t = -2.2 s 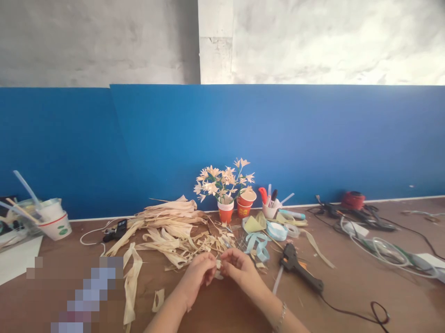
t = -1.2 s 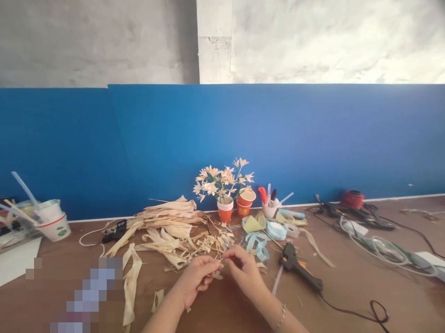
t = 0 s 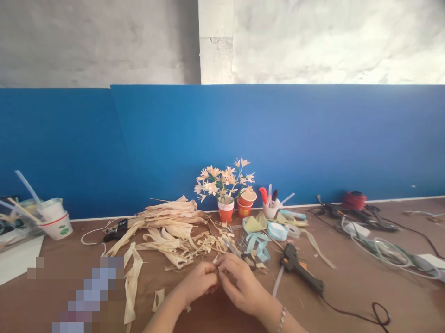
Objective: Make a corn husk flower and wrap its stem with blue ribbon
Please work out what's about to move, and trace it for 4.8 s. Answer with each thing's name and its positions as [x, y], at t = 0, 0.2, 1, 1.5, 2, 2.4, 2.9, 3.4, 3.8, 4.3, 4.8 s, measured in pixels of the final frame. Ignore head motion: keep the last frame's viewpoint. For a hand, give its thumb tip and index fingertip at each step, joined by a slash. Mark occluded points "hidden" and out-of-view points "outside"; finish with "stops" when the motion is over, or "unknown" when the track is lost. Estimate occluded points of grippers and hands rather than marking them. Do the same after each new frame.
left hand: [220, 280]/[217, 286] [217, 281]/[215, 285] [218, 265]/[222, 266] [223, 262]/[223, 268] [219, 265]/[218, 270] [218, 264]/[218, 268] [218, 262]/[220, 269] [220, 264]/[217, 270] [219, 266]/[217, 269] [213, 261]/[211, 264] [213, 261]/[211, 264]
right hand: [224, 276]/[220, 282] [223, 280]/[219, 285] [224, 254]/[226, 263] [223, 260]/[225, 266] [226, 266]/[218, 268] [220, 261]/[223, 270] [220, 257]/[223, 263] [225, 268]/[217, 267] [229, 268]/[227, 269] [225, 268]/[221, 263] [224, 264]/[219, 268]

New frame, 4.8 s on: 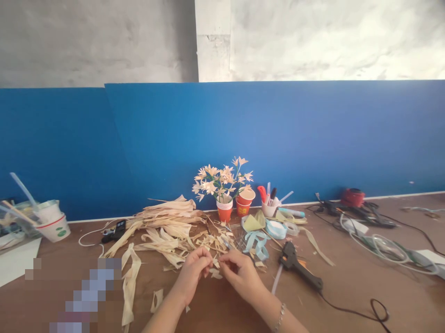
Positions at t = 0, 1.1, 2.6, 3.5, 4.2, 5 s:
left hand: [212, 261]/[209, 264] [212, 257]/[215, 246] [213, 251]/[215, 256] [220, 260]/[222, 268] [223, 263]/[227, 266] [227, 263]/[227, 273]
right hand: [222, 264]/[218, 267] [225, 259]/[221, 264] [219, 262]/[220, 271] [223, 259]/[218, 261] [224, 256]/[225, 266] [225, 252]/[228, 264]

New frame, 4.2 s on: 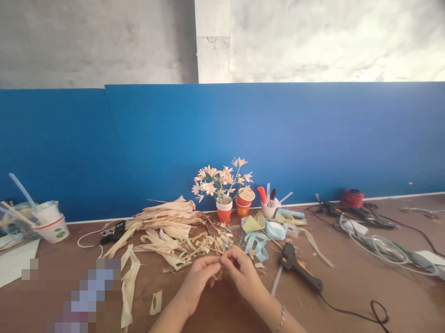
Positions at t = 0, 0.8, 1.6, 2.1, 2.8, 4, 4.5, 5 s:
black hot glue gun: [293, 262] [293, 262] [293, 262] [293, 262] hidden [276, 245] [237, 263] [236, 266]
small rolled corn husk flower center: [221, 262] [223, 262] [222, 262] [222, 262] [224, 260] [219, 257] stops
left hand: [222, 264]/[227, 267] [226, 265]/[226, 274] [228, 260]/[229, 270] [226, 264]/[227, 272] [224, 260]/[226, 268] [218, 256]/[220, 262] [212, 254]/[215, 262] [213, 255]/[216, 263]

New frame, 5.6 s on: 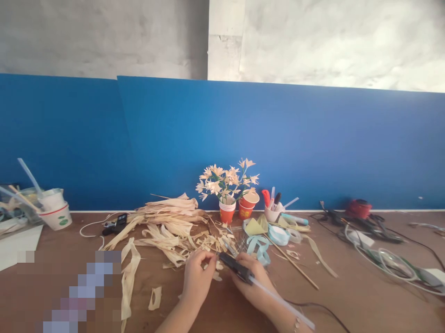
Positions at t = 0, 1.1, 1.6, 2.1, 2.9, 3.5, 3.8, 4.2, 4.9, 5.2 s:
black hot glue gun: [237, 268] [237, 268] [237, 268] [237, 268] [284, 264] [298, 272] stops
small rolled corn husk flower center: [216, 256] [216, 256] [216, 256] [217, 256] [206, 248] [208, 248] [209, 248] [209, 247] [216, 256] [217, 257]
small corn husk petal: [217, 277] [217, 277] [217, 277] [217, 277] [217, 277] [215, 280] [214, 281] [213, 282] [219, 255] [220, 255]
left hand: [214, 255]/[216, 264] [214, 256]/[216, 264] [214, 255]/[216, 264] [214, 256]/[217, 263] [204, 248]/[205, 251] [206, 248]/[208, 251] [206, 249]/[209, 253] [206, 249]/[209, 253] [213, 258]/[216, 265] [213, 260]/[216, 266]
right hand: [233, 270]/[234, 279] [234, 271]/[234, 280] [235, 273]/[234, 280] [234, 271]/[235, 280] [290, 278]/[287, 269] [227, 275]/[220, 276] [228, 280]/[217, 275] [224, 280]/[218, 279] [228, 257]/[220, 257] [228, 256]/[221, 258]

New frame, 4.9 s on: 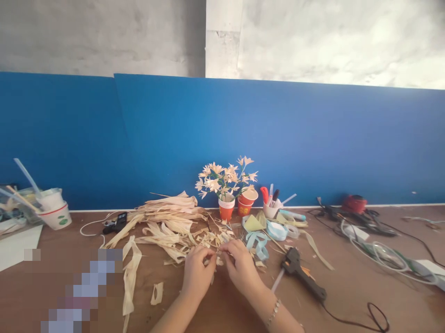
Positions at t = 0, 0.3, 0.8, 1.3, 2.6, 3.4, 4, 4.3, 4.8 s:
left hand: [213, 254]/[216, 260] [213, 256]/[216, 262] [213, 257]/[217, 262] [215, 257]/[218, 263] [215, 255]/[217, 261] [219, 255]/[218, 250] [216, 255]/[221, 257] [217, 258]/[222, 260] [218, 260]/[224, 264]

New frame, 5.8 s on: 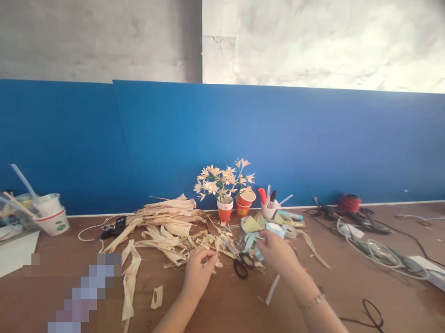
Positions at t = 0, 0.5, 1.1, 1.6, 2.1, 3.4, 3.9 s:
black hot glue gun: [293, 264] [292, 263] [247, 235] [242, 243] [239, 244] [228, 256] [228, 258]
small rolled corn husk flower center: [216, 250] [218, 252] [223, 254] [225, 255] [223, 255] [209, 245] [210, 247]
small corn husk petal: [217, 244] [219, 247] [225, 250] [226, 253] [224, 252] [210, 241] [211, 243]
left hand: [215, 256]/[218, 262] [216, 254]/[219, 259] [219, 258]/[222, 262] [222, 261]/[224, 266] [222, 258]/[224, 264] [207, 248]/[209, 252] [208, 249]/[210, 253]
right hand: [262, 244]/[260, 244] [307, 278]/[301, 270] [233, 239]/[236, 247] [229, 247]/[234, 249] [226, 249]/[231, 249] [224, 261]/[229, 266] [224, 263]/[227, 267]

